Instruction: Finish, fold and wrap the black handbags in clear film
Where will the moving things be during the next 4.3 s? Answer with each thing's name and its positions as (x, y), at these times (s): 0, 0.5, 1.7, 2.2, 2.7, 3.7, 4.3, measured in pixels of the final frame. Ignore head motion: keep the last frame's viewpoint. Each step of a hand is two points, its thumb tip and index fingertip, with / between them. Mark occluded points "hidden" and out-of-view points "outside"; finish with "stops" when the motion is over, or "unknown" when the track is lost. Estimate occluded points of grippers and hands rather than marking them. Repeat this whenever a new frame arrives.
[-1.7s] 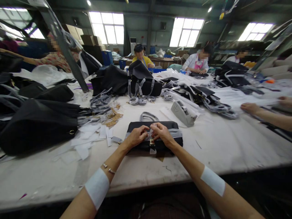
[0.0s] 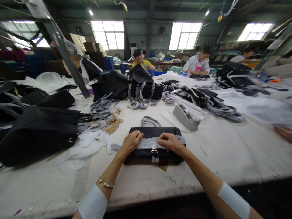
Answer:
left hand: (143, 134)/(142, 139) (145, 137)/(145, 138) (144, 140)/(141, 142) (144, 138)/(138, 142) (161, 149)/(160, 142) (165, 154)/(165, 145) (164, 152)/(165, 144)
right hand: (157, 141)/(159, 142) (158, 142)/(160, 142) (161, 138)/(164, 139) (162, 139)/(164, 139) (163, 140)/(164, 139) (170, 137)/(169, 140) (172, 139)/(170, 138)

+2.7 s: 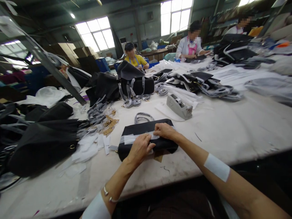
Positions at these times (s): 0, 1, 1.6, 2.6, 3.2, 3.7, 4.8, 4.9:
grey tape dispenser: (179, 106) (179, 106) (179, 106) (173, 110) (173, 107) (171, 108) stops
left hand: (152, 143)/(151, 136) (157, 147)/(157, 138) stops
right hand: (155, 134)/(156, 133) (161, 130)/(161, 133) (163, 131)/(161, 131) (181, 110)/(183, 110) (179, 105)/(181, 107) (184, 117)/(188, 120) (167, 128)/(171, 123) (175, 122)/(179, 119)

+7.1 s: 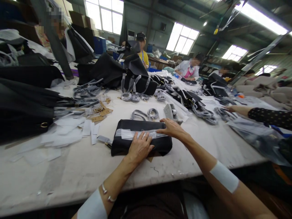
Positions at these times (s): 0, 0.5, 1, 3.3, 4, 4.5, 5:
black handbag: (142, 137) (145, 137) (150, 139) (143, 147) (139, 135) (140, 136) (143, 141)
left hand: (153, 145)/(152, 137) (123, 133)/(121, 126) (116, 158)/(112, 141) (109, 169)/(111, 163) (114, 143)/(118, 146) (111, 146)/(112, 155) (127, 159)/(130, 147)
right hand: (158, 133)/(160, 124) (164, 133)/(168, 127) (177, 151)/(179, 136) unknown

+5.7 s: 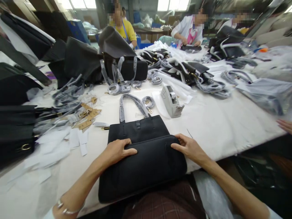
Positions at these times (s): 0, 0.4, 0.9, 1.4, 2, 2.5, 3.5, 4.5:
black handbag: (141, 158) (139, 152) (136, 154) (141, 154) (139, 151) (137, 149) stops
grey tape dispenser: (172, 101) (172, 101) (170, 100) (177, 100) (179, 99) stops
white foam sheet: (159, 102) (159, 102) (159, 102) (159, 102) (164, 102) (166, 104) hidden hidden
left hand: (135, 150)/(130, 149) (135, 140)/(133, 138) (160, 143)/(158, 132) (172, 129)/(165, 127) (171, 127)/(163, 125) (171, 121)/(164, 125) (170, 118)/(162, 122) (170, 118)/(162, 122)
right hand: (171, 144)/(171, 140) (166, 137)/(167, 135) (166, 113)/(162, 111) (165, 106)/(168, 105) (164, 104)/(166, 105) (164, 122)/(167, 120) (168, 135)/(168, 134) unknown

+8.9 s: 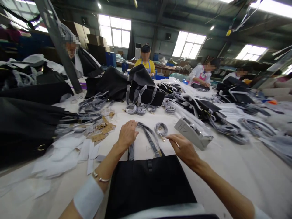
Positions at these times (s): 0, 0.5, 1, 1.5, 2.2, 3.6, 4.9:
black handbag: (151, 189) (153, 177) (152, 175) (151, 173) (149, 172) (149, 173) (146, 172)
coiled strap wrapped in film: (161, 129) (163, 125) (145, 137) (144, 131) (142, 130) (138, 132) (141, 132)
left hand: (137, 132)/(138, 125) (136, 125)/(136, 122) (135, 126)/(138, 122) (137, 125)/(140, 123) (135, 123)/(138, 124) (133, 125)/(133, 125) (133, 127)/(135, 127)
right hand: (171, 140)/(165, 139) (163, 121)/(160, 120) (144, 133)/(144, 130) (142, 126)/(142, 119) (142, 126)/(142, 123) (137, 127)/(138, 126) (143, 127)/(142, 127)

